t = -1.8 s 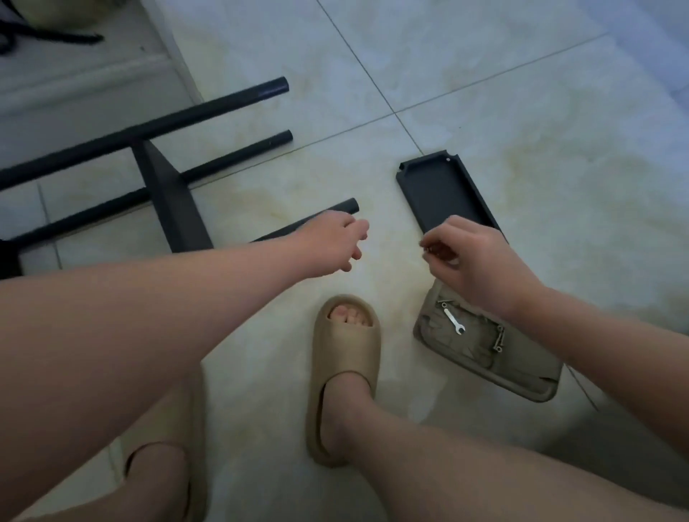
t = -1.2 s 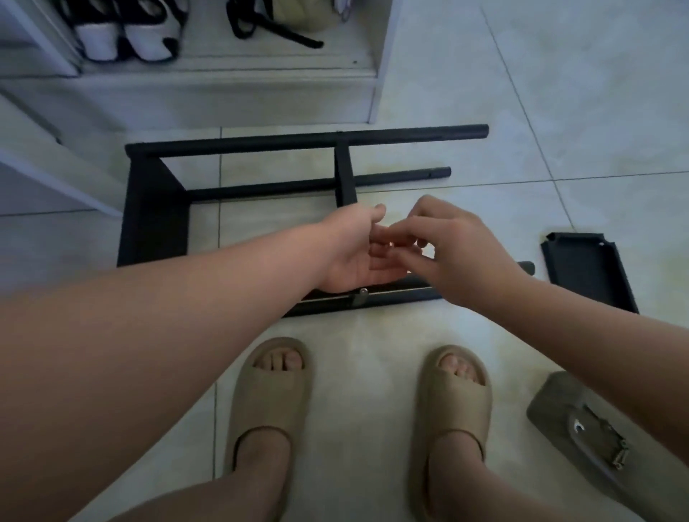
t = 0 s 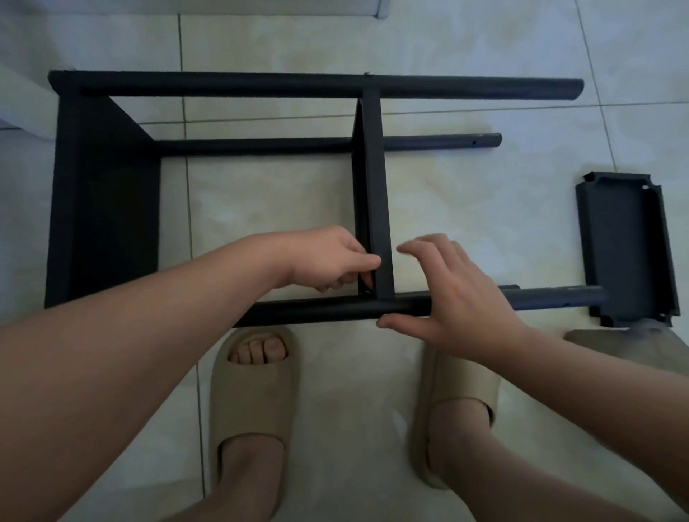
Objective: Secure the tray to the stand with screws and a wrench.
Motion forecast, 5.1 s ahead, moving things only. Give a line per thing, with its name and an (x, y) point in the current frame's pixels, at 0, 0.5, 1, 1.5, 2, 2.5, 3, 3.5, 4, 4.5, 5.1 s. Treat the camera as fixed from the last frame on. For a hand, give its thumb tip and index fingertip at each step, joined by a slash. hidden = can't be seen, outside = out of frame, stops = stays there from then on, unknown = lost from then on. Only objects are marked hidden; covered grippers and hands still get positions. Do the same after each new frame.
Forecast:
left hand: (377, 259)/(367, 288) (332, 278)/(360, 285) (332, 262)/(349, 254) (357, 271)/(366, 271) (369, 288)/(377, 288) (369, 289)/(379, 291) (371, 291)/(379, 292) (374, 291)/(380, 293) (371, 289)/(378, 293) stops
right hand: (381, 321)/(400, 252) (372, 312)/(374, 223) stops

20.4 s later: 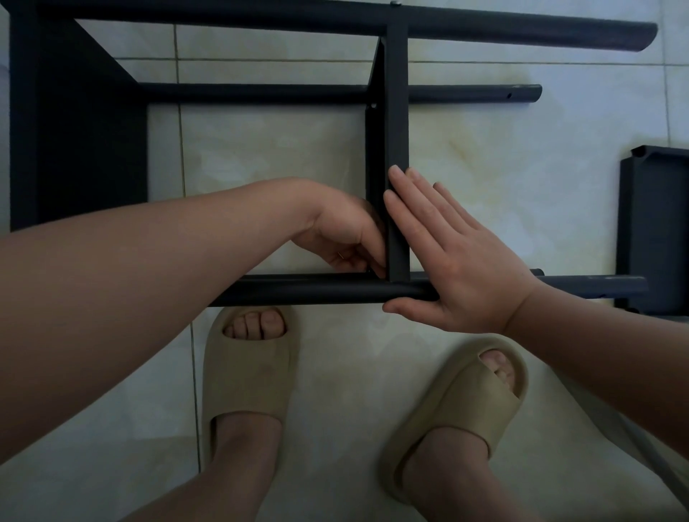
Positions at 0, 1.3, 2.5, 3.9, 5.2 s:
black metal stand with shelves: (388, 153) (388, 153) (388, 153) (391, 168) (405, 153)
left hand: (384, 271)/(392, 271) (378, 271)/(392, 274) (383, 272)/(392, 274) (350, 304)/(330, 304) outside
right hand: (380, 292)/(396, 189) (379, 292)/(395, 189) (380, 291)/(396, 188) (406, 303)/(405, 188) (521, 54)/outside

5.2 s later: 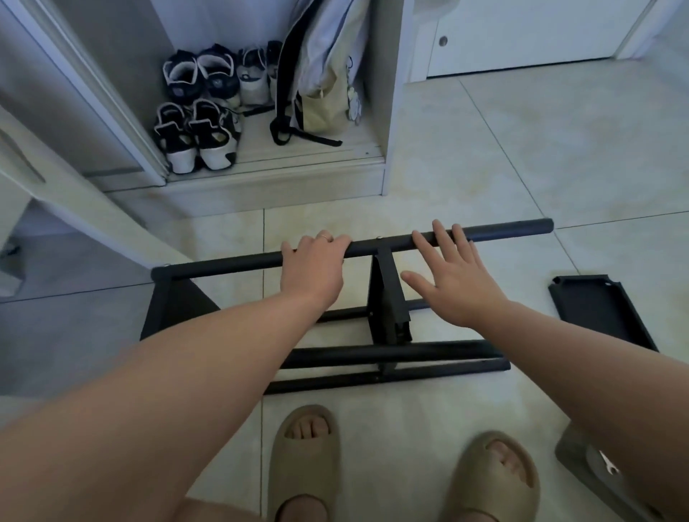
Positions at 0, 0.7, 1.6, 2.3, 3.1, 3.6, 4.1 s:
black metal stand with shelves: (385, 303) (387, 301) (385, 298) (384, 295) (371, 300) stops
left hand: (326, 260)/(345, 246) (392, 291)/(382, 310) (399, 299)/(387, 310) (397, 297)/(380, 311) (601, 402)/(588, 351) (609, 453)/(581, 413) (592, 445)/(581, 441)
right hand: (407, 270)/(416, 230) (417, 347)/(412, 313) (439, 335)/(431, 330) (439, 315)/(432, 310) outside/(680, 388) (655, 476)/(640, 440) (605, 444)/(597, 428)

